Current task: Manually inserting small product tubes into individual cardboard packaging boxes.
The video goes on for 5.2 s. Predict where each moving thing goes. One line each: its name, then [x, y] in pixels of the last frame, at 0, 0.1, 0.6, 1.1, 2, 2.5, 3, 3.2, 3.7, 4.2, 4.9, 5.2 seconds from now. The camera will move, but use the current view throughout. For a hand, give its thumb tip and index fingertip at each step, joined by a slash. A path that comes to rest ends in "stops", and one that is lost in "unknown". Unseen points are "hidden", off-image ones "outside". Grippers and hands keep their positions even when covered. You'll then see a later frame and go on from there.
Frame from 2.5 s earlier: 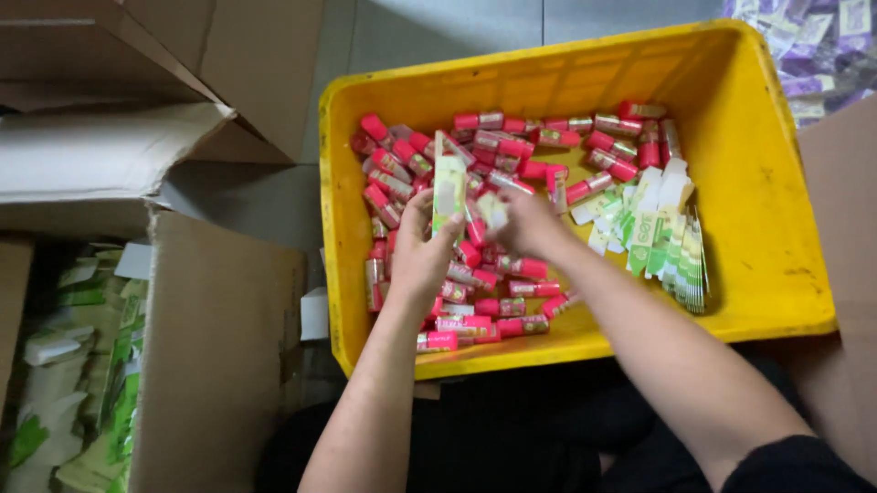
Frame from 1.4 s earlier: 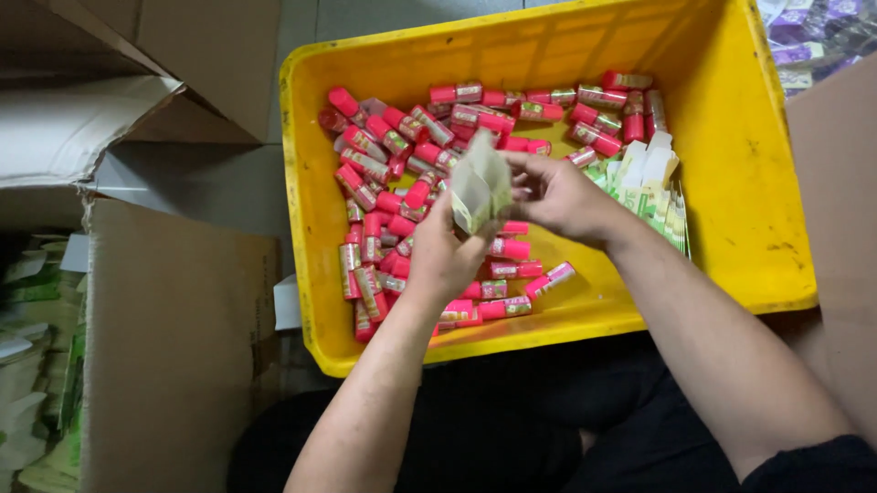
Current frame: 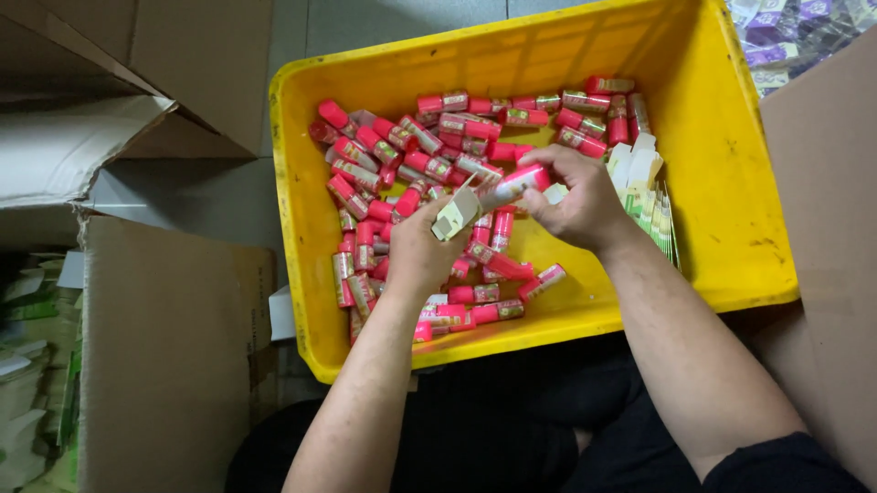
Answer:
small green and white carton: [454, 219] [456, 220] [442, 204] [454, 219] [473, 223] [464, 215] [471, 222] [469, 220] [464, 223] [454, 222] [494, 255] [502, 245]
small green and white carton: [469, 204] [471, 205] [465, 191] [473, 203] [504, 209] [499, 222] [502, 226] [498, 224] [489, 225] [485, 221] [525, 228] [540, 230]
pink-capped tube: [514, 185] [509, 188] [471, 192] [491, 199] [508, 211] [497, 226] hidden hidden hidden hidden hidden hidden
pink-capped tube: hidden hidden hidden [546, 179] [480, 219] [464, 218] [469, 222] [467, 219] [464, 220] [454, 218] [486, 238] hidden
left hand: [468, 233]/[458, 201] [469, 236]/[461, 204] [475, 224]/[453, 196] [475, 236]/[462, 202] [491, 246]/[482, 207] [493, 233]/[483, 232] [508, 259]/[491, 236] [497, 258]/[480, 234] [497, 258]/[482, 234] [495, 252]/[478, 231] [501, 239]/[506, 229] [491, 251]/[503, 219]
right hand: [523, 196]/[519, 163] [514, 200]/[513, 162] [513, 202]/[507, 181] [545, 167]/[572, 151] [524, 187]/[501, 193] [494, 220]/[486, 209] [493, 226]/[494, 219] [497, 217]/[495, 199] [495, 229]/[491, 216] [496, 239]/[476, 225] [500, 231]/[485, 225] [498, 242]/[503, 195]

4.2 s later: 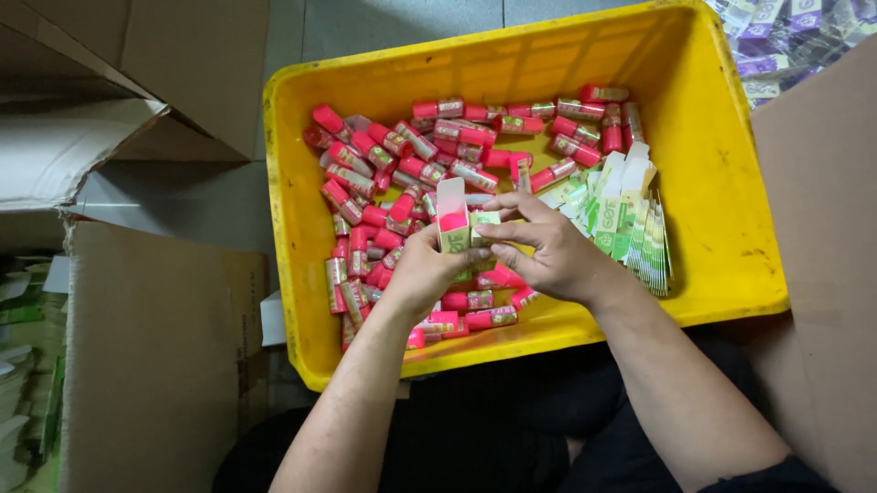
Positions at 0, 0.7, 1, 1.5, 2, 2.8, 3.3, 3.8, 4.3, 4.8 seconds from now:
small green and white carton: [452, 227] [489, 262] [491, 251] [488, 246] [474, 247] [465, 236] [470, 240] [472, 236] [548, 246] [524, 247]
small green and white carton: [484, 227] [514, 234] [526, 237] hidden hidden [493, 230] [496, 229] [487, 239] [568, 250] [546, 244]
pink-capped tube: [452, 222] [484, 243] hidden hidden hidden hidden hidden hidden hidden hidden
left hand: [493, 256]/[476, 235] [499, 243]/[504, 233] [489, 256]/[500, 223] [502, 278]/[492, 249] [513, 273]/[488, 241] [502, 261]/[491, 235] [507, 263]/[494, 237] [503, 263]/[498, 252] [497, 248]/[480, 222] [493, 248]/[484, 230]
right hand: [494, 244]/[474, 230] [498, 236]/[483, 230] [496, 247]/[501, 199] [496, 241]/[497, 238] [489, 255]/[473, 245] [508, 278]/[476, 193] [492, 273]/[483, 225] [497, 279]/[470, 223] [556, 275]/[540, 215] [545, 230]/[546, 172]

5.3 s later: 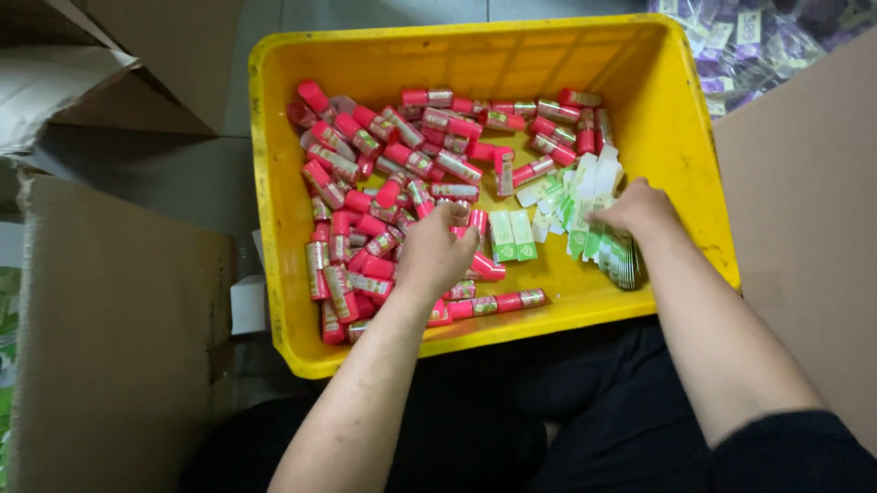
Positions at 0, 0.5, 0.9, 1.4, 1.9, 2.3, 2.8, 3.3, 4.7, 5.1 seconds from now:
small green and white carton: hidden hidden [536, 192] [490, 224] [461, 204] [465, 210] [506, 208] [492, 219] [496, 233] [494, 233]
left hand: [475, 235]/[464, 218] [474, 232]/[464, 219] [519, 238]/[504, 194] [500, 233]/[497, 217] [467, 199]/[459, 197] [452, 190]/[428, 173] [493, 244]/[480, 185] [500, 245]/[477, 176] [497, 233]/[513, 190] [493, 226]/[496, 190]
right hand: [587, 215]/[637, 196] [640, 231]/[645, 234] [549, 207]/[550, 189] [521, 241]/[519, 191] [603, 225]/[621, 221] [521, 250]/[520, 176] [505, 220]/[519, 186] [512, 217]/[500, 209] [504, 230]/[491, 223] [506, 223]/[499, 222]

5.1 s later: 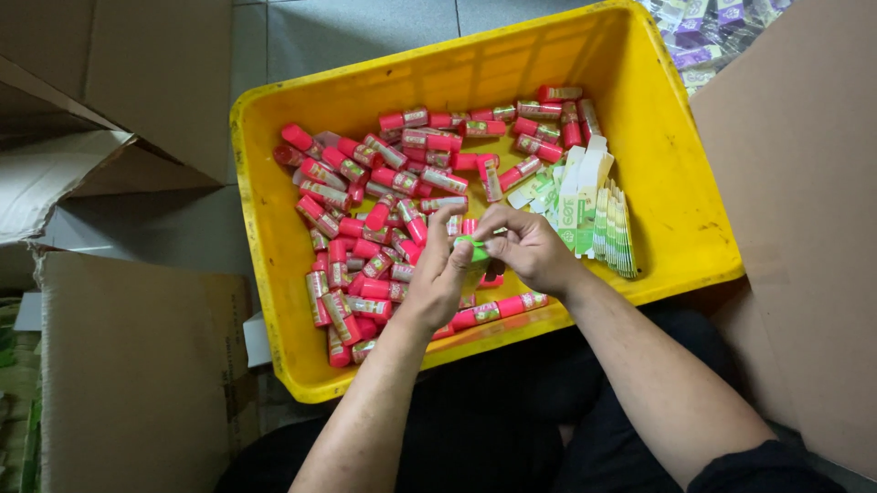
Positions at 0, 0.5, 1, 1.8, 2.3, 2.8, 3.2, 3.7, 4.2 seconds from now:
small green and white carton: [473, 249] [478, 267] [459, 216] [466, 224] [488, 229] [495, 239] [492, 236] [479, 231] [479, 229]
left hand: [468, 243]/[470, 207] [510, 304]/[474, 217] [484, 253]/[457, 202] [462, 261]/[479, 216] [504, 267]/[485, 202] [501, 290]/[495, 222] [496, 281]/[488, 219] [484, 262]/[473, 220] [493, 259]/[479, 222]
right hand: [486, 237]/[479, 237] [485, 271]/[468, 247] [485, 235]/[498, 217] [475, 268]/[491, 248] [508, 262]/[508, 206] [518, 275]/[508, 226] [509, 270]/[505, 221] [499, 260]/[499, 223] [500, 263]/[501, 222]

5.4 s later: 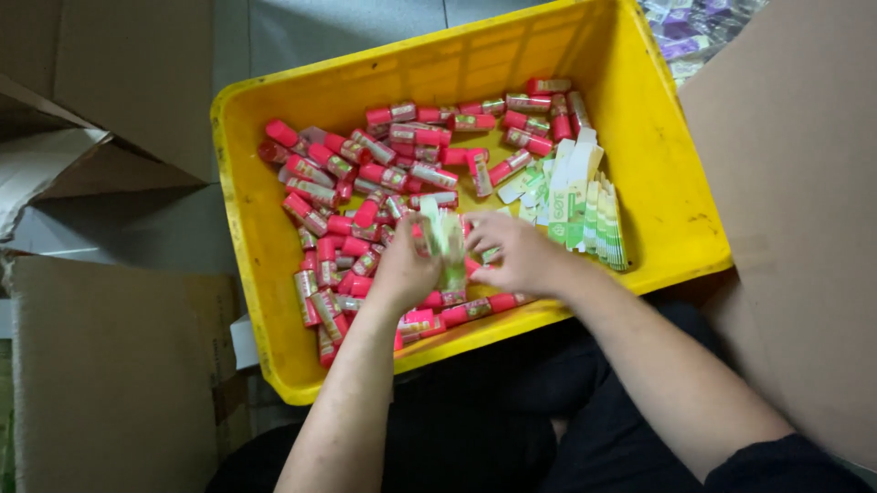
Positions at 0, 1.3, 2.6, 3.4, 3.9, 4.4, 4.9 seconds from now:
small green and white carton: [445, 244] hidden [452, 295] stops
small green and white carton: hidden [480, 251] [460, 220] [469, 231] [463, 225] [451, 212] [453, 218]
left hand: [445, 258]/[423, 222] [473, 261]/[492, 220] [445, 221]/[451, 192] [469, 235]/[462, 208] [462, 222]/[458, 205] [455, 228]/[446, 204] [477, 257]/[454, 209]
right hand: [478, 276]/[467, 246] [488, 244]/[481, 231] [477, 251]/[472, 226] [480, 233]/[468, 216] [473, 232]/[481, 228] [477, 229]/[489, 222] [473, 240]/[475, 208]

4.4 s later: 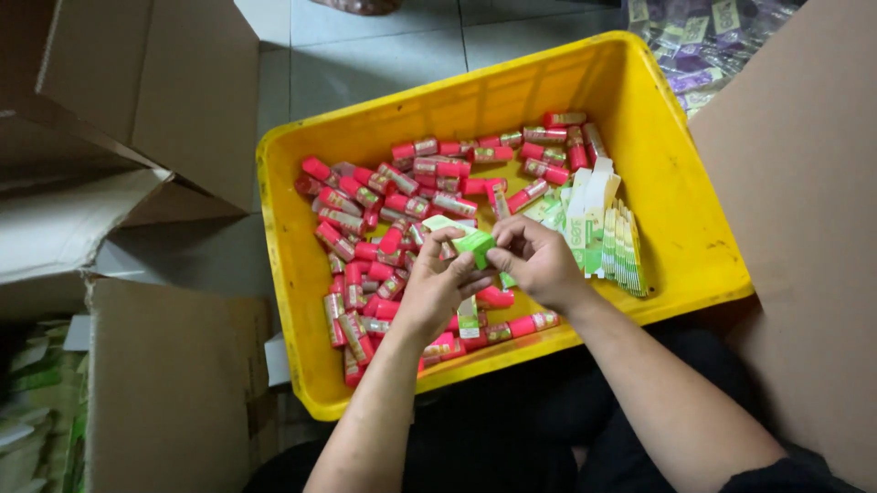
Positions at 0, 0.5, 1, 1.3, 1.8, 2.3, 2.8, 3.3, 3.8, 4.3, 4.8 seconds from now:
small green and white carton: [469, 315] [469, 315] [469, 315] [469, 315] [469, 315] [469, 315] [469, 315] [470, 248] [471, 242] [384, 212] [409, 219]
small green and white carton: [462, 240] [463, 245] [490, 254] [489, 251] [487, 260] [483, 254] [405, 236] [414, 232] [452, 261] [364, 225] [392, 232]
pink-capped tube: hidden hidden hidden hidden hidden hidden hidden hidden hidden [452, 280] [479, 233]
left hand: [466, 254]/[458, 231] [487, 282]/[465, 236] [481, 282]/[482, 230] [481, 283]/[480, 234] [487, 286]/[480, 238] [486, 287]/[481, 246] [423, 262]/[398, 236] [439, 273]/[419, 226] [464, 296]/[454, 246] [405, 234]/[380, 215] [422, 247]/[399, 223]
right hand: [486, 255]/[498, 248] [483, 266]/[484, 236] [493, 287]/[483, 231] [496, 283]/[486, 227] [504, 281]/[481, 226] [498, 282]/[486, 224] [443, 284]/[436, 249] [484, 259]/[475, 244] [484, 272]/[473, 239] [460, 300]/[450, 269] [498, 226]/[478, 203]

